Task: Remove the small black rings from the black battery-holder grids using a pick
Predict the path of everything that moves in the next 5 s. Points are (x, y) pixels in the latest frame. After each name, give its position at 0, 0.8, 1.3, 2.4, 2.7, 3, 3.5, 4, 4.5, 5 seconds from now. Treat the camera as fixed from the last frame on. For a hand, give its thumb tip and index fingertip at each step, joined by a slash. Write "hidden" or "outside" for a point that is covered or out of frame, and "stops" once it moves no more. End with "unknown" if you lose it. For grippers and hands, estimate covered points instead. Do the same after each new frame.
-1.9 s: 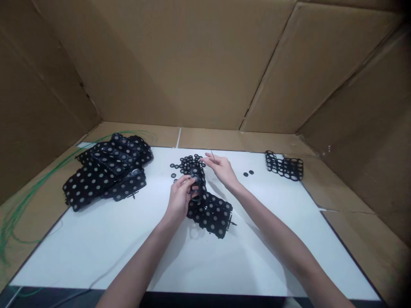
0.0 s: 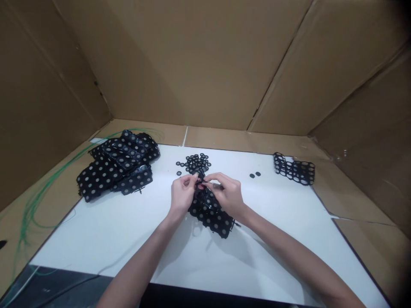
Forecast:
flat metal pick: (213, 183) (240, 172) (240, 172) (207, 187) (203, 190) (203, 193) (200, 200) (212, 195) (219, 183) (218, 182)
small black ring: (200, 181) (220, 166) (217, 162) (185, 145) stops
left hand: (200, 175)/(202, 181) (191, 170)/(191, 176) (191, 177)/(189, 184) (198, 175)/(200, 177) (197, 177)/(198, 178) (199, 177)/(198, 181) (200, 177)/(198, 184) (201, 176)/(201, 180) (203, 178)/(201, 177) (207, 182)/(205, 173)
right hand: (210, 184)/(204, 184) (221, 165)/(222, 162) (232, 155)/(220, 161) (202, 183)/(197, 178) (202, 184)/(196, 179) (203, 184)/(198, 181) (203, 186)/(198, 183) (208, 185)/(204, 183) (208, 181)/(206, 178) (211, 181)/(204, 178)

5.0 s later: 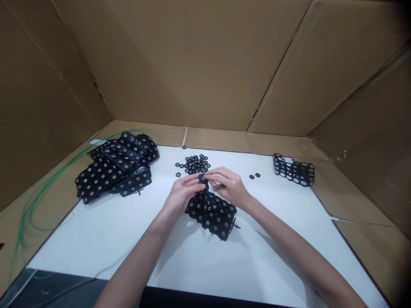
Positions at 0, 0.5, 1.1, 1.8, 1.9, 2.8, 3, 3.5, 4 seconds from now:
flat metal pick: (217, 183) (222, 181) (221, 182) (224, 174) (226, 172) (234, 163) (236, 164) (235, 164) (182, 143)
small black ring: (202, 178) (203, 178) (204, 181) (209, 177) (212, 175) (215, 162) (216, 162) (214, 162) hidden
left hand: (206, 184)/(204, 175) (207, 184)/(201, 177) (206, 183)/(200, 176) (207, 183)/(199, 180) (208, 183)/(200, 180) (204, 194)/(209, 193) (203, 194)/(209, 192) (206, 194)/(211, 193) (202, 197)/(207, 196)
right hand: (210, 182)/(203, 180) (207, 181)/(206, 179) (206, 184)/(204, 182) (212, 174)/(211, 177) (214, 172)/(212, 176) (214, 167)/(217, 161) (215, 167)/(217, 161) (214, 165)/(215, 160) (184, 148)/(186, 146)

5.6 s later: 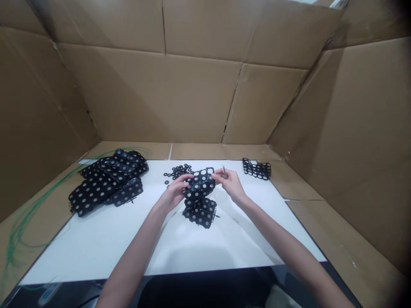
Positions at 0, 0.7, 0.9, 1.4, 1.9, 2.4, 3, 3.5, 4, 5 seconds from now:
flat metal pick: (224, 172) (215, 165) (212, 162) (206, 168) (204, 171) (201, 174) stops
left hand: (189, 184)/(192, 175) (198, 193)/(198, 177) (198, 191)/(197, 179) (200, 194)/(200, 178) (200, 196)/(201, 178) (201, 196)/(201, 183) (196, 190)/(196, 184) stops

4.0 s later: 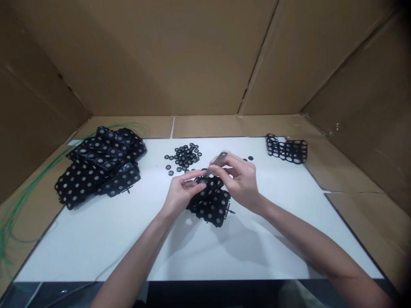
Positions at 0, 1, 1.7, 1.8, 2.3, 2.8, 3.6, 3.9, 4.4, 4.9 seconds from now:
flat metal pick: (216, 163) (214, 165) (221, 159) (220, 160) (216, 164) (213, 167) (213, 168) (209, 170) (234, 153) (222, 160)
right hand: (213, 166)/(213, 171) (215, 167)/(213, 173) (218, 162)/(216, 162) (218, 162)/(216, 163) (211, 168)/(211, 171) (210, 171)/(211, 177) (211, 171)/(210, 178) (208, 174)/(207, 179) (229, 155)/(230, 158) (218, 163)/(216, 166)

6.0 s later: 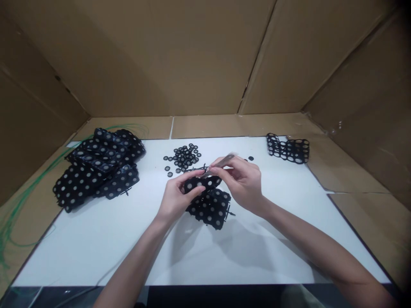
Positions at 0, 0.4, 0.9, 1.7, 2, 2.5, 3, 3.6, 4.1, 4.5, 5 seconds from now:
flat metal pick: (219, 164) (216, 167) (208, 176) (222, 159) (219, 162) (219, 163) (218, 163) (213, 168) (218, 167) (215, 170) (218, 155)
left hand: (204, 186)/(204, 172) (205, 189)/(206, 172) (205, 188)/(206, 173) (191, 175)/(199, 170) (198, 180)/(197, 172) (204, 185)/(202, 170) (204, 186)/(204, 171) (205, 187)/(205, 174) (202, 186)/(207, 172) (200, 184)/(204, 170) (194, 177)/(195, 165)
right hand: (214, 170)/(212, 174) (212, 172)/(209, 178) (205, 178)/(202, 182) (218, 163)/(217, 166) (215, 166)/(213, 168) (215, 168)/(213, 171) (214, 167)/(213, 170) (209, 173)/(208, 180) (213, 171)/(210, 177) (215, 174)/(209, 178) (214, 161)/(210, 162)

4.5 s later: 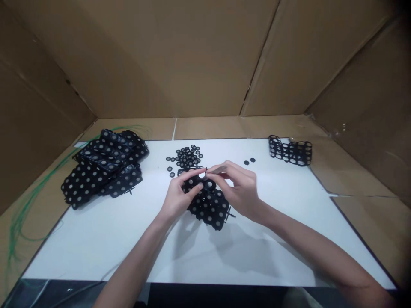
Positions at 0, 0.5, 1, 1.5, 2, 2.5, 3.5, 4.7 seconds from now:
black perforated ring grid sheet: (208, 199) (205, 197) (206, 199) (206, 200) (207, 202) (206, 201) (202, 196) (212, 171)
flat metal pick: (216, 169) (219, 156) (222, 169) (231, 155) (221, 165) (215, 169) (222, 154) (254, 140)
left hand: (202, 184)/(206, 170) (196, 177)/(197, 165) (204, 182)/(203, 169) (203, 182)/(201, 166) (204, 185)/(206, 166) (204, 187)/(207, 167) (201, 175)/(200, 151) (213, 154)/(211, 139)
right hand: (216, 174)/(210, 177) (215, 161)/(211, 162) (202, 177)/(204, 171) (222, 157)/(217, 151) (216, 171)/(210, 170) (212, 174)/(206, 177) (215, 158)/(211, 157) (237, 136)/(240, 124)

